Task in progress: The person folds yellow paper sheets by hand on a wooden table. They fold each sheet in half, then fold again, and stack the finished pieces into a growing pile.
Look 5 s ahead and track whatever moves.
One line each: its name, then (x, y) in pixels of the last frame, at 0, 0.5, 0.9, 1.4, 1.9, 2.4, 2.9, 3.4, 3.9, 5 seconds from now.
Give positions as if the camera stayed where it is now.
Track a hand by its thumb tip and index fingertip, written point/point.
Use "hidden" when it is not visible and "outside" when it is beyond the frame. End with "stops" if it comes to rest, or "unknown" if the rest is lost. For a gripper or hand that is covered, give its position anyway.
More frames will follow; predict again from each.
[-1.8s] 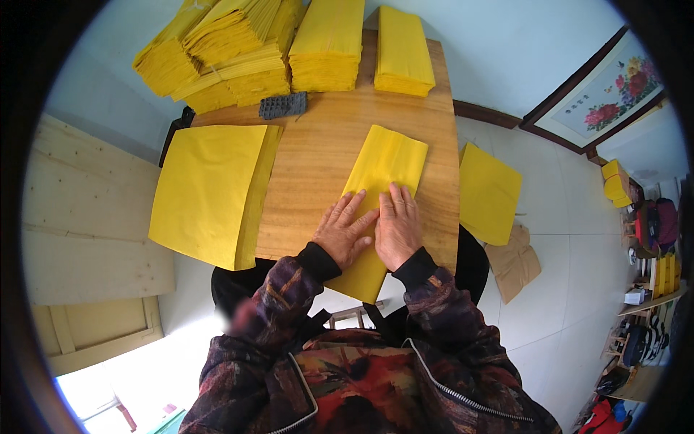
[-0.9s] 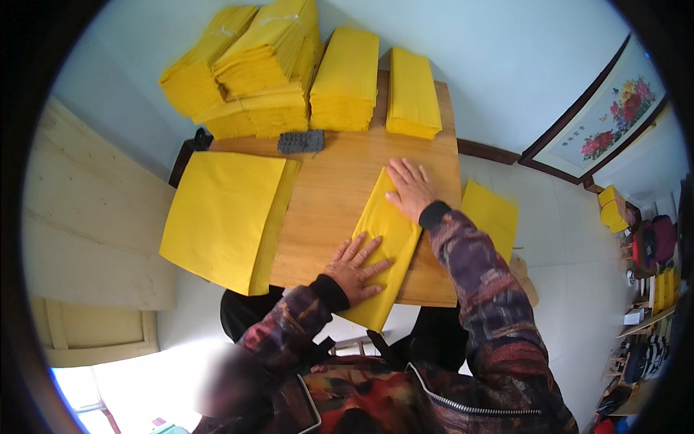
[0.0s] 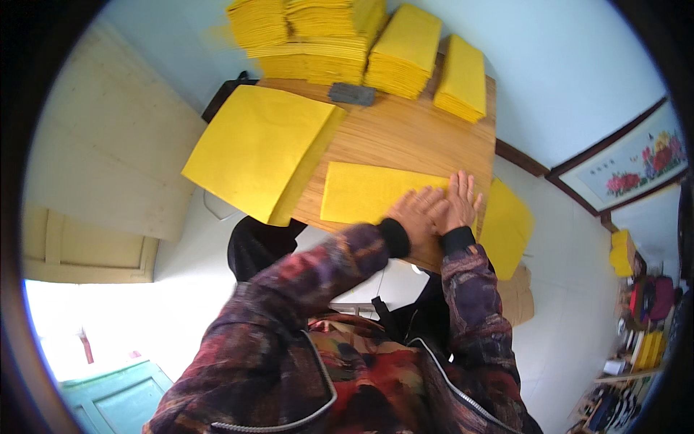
folded yellow paper: (393, 197) (393, 197) (400, 206) (393, 221) (375, 235) (389, 227) (482, 96) (469, 71) (464, 71) (461, 77)
left hand: (433, 228)/(445, 201) (358, 198)/(346, 169) (350, 174)/(347, 141) (355, 239)/(360, 245) (358, 254)/(365, 251) (368, 232)/(371, 227) (465, 90)/(462, 90) (461, 62)/(459, 65) (454, 64)/(451, 64) (446, 68)/(441, 62)
right hand: (438, 192)/(457, 176) (440, 190)/(456, 174) (452, 224)/(462, 218) (446, 280)/(442, 278) (415, 289)/(408, 283) (410, 291)/(410, 283) (493, 147)/(492, 146) (482, 103)/(481, 107) stops

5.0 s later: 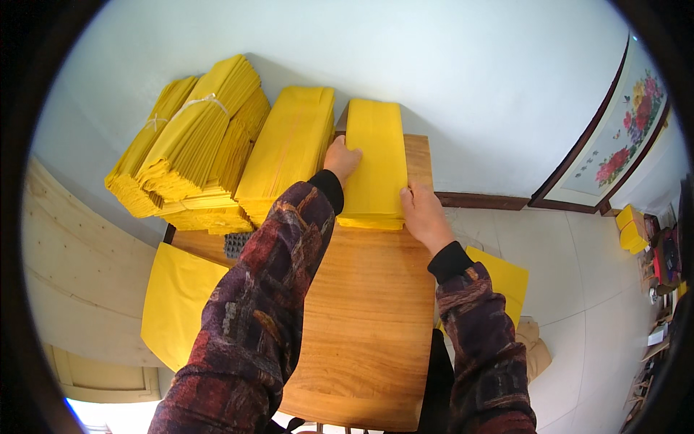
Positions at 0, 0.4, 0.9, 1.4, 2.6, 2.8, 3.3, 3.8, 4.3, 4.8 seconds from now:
folded yellow paper: (375, 158) (376, 158) (372, 145) (374, 152) (353, 167) stops
sheaf of large yellow paper sheets: (178, 302) (178, 302) (178, 302) (178, 302) (178, 302) (178, 302) (178, 302) (178, 302) (187, 318) (182, 316)
left hand: (358, 150)/(353, 141) (358, 147)/(355, 143) (388, 221)/(386, 183) (385, 232)/(391, 193) (299, 426)/(301, 415) (296, 422)/(297, 409) (193, 382)/(189, 377) (199, 380)/(189, 368) (199, 378)/(190, 361) (188, 371)/(192, 359)
right hand: (404, 189)/(408, 190) (404, 193)/(410, 195) (380, 170)/(383, 152) (367, 168)/(369, 151) (270, 242)/(267, 239) (273, 236)/(275, 232) (232, 346)/(211, 333) (233, 351)/(219, 340) (232, 355)/(218, 345) (223, 345)/(217, 342)

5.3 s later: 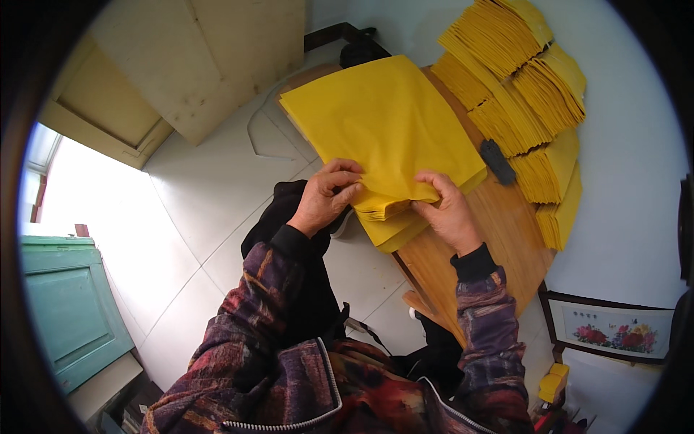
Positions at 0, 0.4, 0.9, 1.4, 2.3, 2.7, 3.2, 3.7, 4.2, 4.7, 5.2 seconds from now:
left hand: (357, 187)/(360, 181) (354, 177)/(355, 174) (356, 185)/(357, 184) (353, 177)/(354, 174) (352, 182)/(354, 179) (354, 183)/(355, 185) (351, 174)/(351, 177) stops
right hand: (416, 204)/(420, 184) (417, 205)/(421, 191) (413, 206)/(416, 201) (414, 202)/(425, 183) (410, 205)/(413, 200) (411, 208)/(413, 203) (415, 204)/(423, 179) (413, 207)/(412, 203) (415, 200)/(416, 198) (417, 196)/(425, 177) (411, 205)/(412, 201)

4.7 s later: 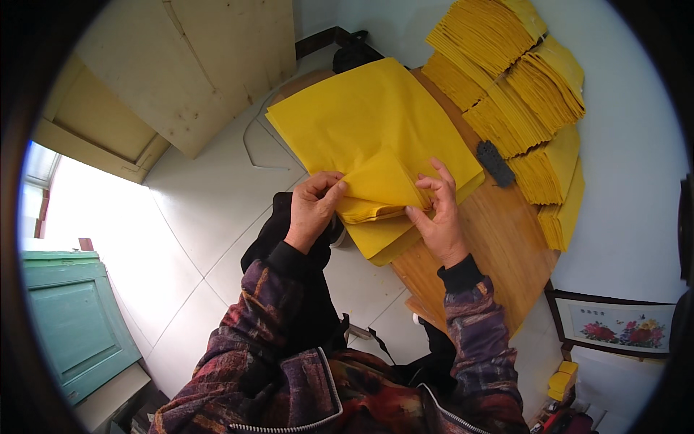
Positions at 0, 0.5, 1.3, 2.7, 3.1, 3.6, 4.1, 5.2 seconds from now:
right hand: (410, 205)/(417, 186) (404, 214)/(405, 211) (485, 185)/(490, 173) (406, 234)/(401, 221) (405, 230)/(399, 217) (408, 227)/(405, 224) (408, 219)/(409, 214) (407, 220)/(407, 218)

